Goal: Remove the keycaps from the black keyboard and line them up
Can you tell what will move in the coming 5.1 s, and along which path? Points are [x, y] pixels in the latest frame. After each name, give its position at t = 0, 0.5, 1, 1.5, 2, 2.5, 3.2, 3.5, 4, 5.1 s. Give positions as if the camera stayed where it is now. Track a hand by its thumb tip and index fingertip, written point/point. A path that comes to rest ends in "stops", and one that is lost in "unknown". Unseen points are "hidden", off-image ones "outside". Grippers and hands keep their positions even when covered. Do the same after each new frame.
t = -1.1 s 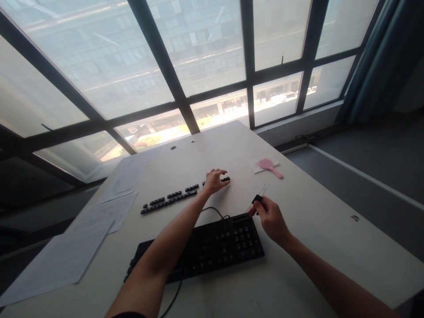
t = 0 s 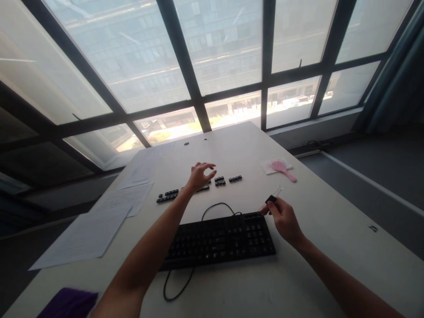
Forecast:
black wire keycap puller: [271, 201] [246, 226] [197, 228] [146, 252] [155, 244] [157, 242] [159, 239] [158, 239] [158, 240] [148, 256]
left hand: [215, 172]/[216, 168] [150, 237]/[158, 233] [145, 280]/[149, 270] [143, 282]/[146, 271] [147, 277]/[149, 274] [145, 274]/[150, 270] [156, 213]/[156, 211] [156, 211]/[157, 210] [158, 211]/[158, 210] [145, 262]/[153, 260]
right hand: [268, 200]/[265, 209] [242, 231]/[238, 230] [191, 232]/[193, 232] [144, 256]/[147, 262] [151, 247]/[155, 256] [154, 244]/[157, 253] [156, 242]/[158, 250] [155, 242]/[157, 251] [155, 242]/[157, 252] [149, 259]/[148, 268]

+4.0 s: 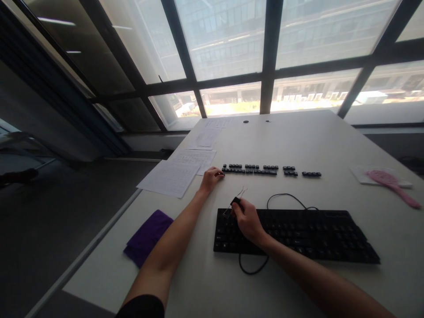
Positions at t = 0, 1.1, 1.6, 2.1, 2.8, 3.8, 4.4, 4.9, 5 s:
black wire keycap puller: [236, 202] [227, 213] [229, 215] [233, 209] [240, 202] [239, 204] [229, 219] [237, 209] [237, 206]
left hand: [223, 175]/[223, 174] [223, 216]/[228, 217] [228, 229]/[230, 226] [229, 225]/[228, 216] [230, 183]/[231, 181] [230, 185]/[232, 185] [229, 231]/[232, 228] [232, 223]/[235, 220] [231, 221]/[233, 218]
right hand: [234, 203]/[234, 212] [228, 216]/[227, 222] [230, 218]/[232, 227] [232, 212]/[232, 217] [238, 204]/[236, 210] [237, 208]/[237, 214] [233, 222]/[231, 228] [237, 213]/[239, 221] [237, 210]/[238, 217]

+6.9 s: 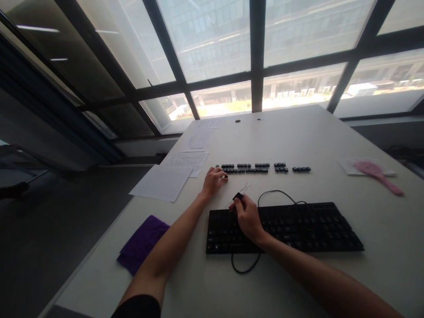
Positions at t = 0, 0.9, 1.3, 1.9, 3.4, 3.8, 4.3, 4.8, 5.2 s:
black wire keycap puller: [238, 198] [236, 200] [230, 212] [237, 209] [241, 202] [240, 202] [242, 208] [233, 221] [242, 210]
left hand: [228, 181]/[229, 179] [222, 188]/[226, 185] [226, 214]/[231, 216] [233, 228]/[234, 222] [231, 179]/[231, 178] [229, 176]/[229, 175] [229, 198]/[233, 198] [235, 230]/[237, 225] [237, 223]/[239, 219]
right hand: [237, 198]/[235, 205] [234, 202]/[234, 209] [231, 216]/[230, 222] [236, 213]/[236, 221] [239, 205]/[237, 212] [238, 205]/[237, 212] [241, 211]/[242, 217] [237, 223]/[233, 228] [241, 212]/[240, 218]

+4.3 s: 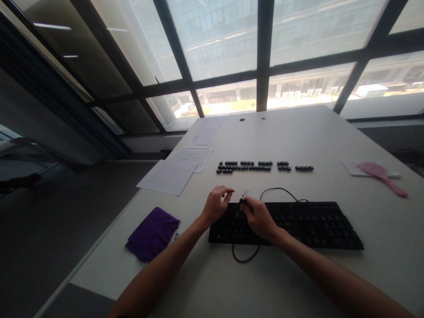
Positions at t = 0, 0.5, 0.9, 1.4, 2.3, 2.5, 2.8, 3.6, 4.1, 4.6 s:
black wire keycap puller: [243, 202] [234, 215] [243, 205] [244, 200] [247, 196] [247, 196] [247, 196] [247, 198] [242, 213] [250, 201]
left hand: [231, 193]/[235, 193] [236, 224]/[238, 219] [238, 218]/[241, 213] [237, 215]/[244, 210] [240, 175]/[240, 174] [239, 174]/[240, 172] [237, 174]/[238, 173] [236, 199]/[241, 198] [239, 219]/[243, 217] [243, 215]/[244, 210]
right hand: [243, 205]/[243, 211] [238, 217]/[234, 221] [243, 207]/[241, 212] [243, 203]/[243, 209] [245, 198]/[243, 205] [245, 198]/[243, 206] [245, 198]/[243, 205] [246, 200]/[248, 206] [245, 214]/[244, 220] [248, 205]/[248, 209]

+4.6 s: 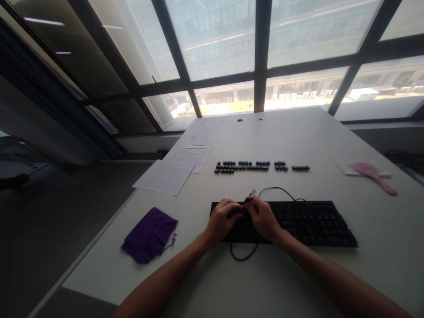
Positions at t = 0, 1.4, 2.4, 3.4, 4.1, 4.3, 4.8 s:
black wire keycap puller: [248, 201] [250, 197] [250, 198] [249, 201] [252, 202] [251, 199] [256, 195]
left hand: [241, 215]/[242, 209] [242, 176]/[243, 175] [236, 172]/[240, 164] [238, 207]/[245, 207] [247, 216]/[249, 212] [246, 214]/[248, 209] [247, 209]/[250, 205]
right hand: [246, 204]/[246, 208] [249, 200]/[248, 207] [248, 201]/[247, 208] [250, 204]/[251, 211] [252, 205]/[251, 211] [250, 203]/[249, 207] [254, 197]/[253, 204]

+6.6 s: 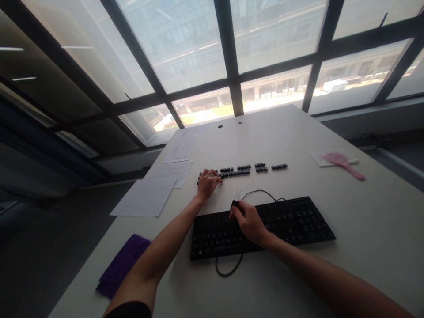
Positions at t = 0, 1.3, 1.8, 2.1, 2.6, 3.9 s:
black wire keycap puller: [235, 204] [237, 205] [232, 223] [236, 216] [238, 211] [242, 205]
left hand: [221, 180]/[221, 179] [223, 206]/[228, 204] [231, 229]/[234, 228] [235, 229]/[236, 228] [233, 227]/[235, 222] [225, 181]/[225, 181]
right hand: [233, 208]/[232, 215] [236, 209]/[237, 216] [236, 224]/[235, 231] [237, 220]/[239, 227] [237, 215]/[235, 220] [240, 209]/[241, 216]

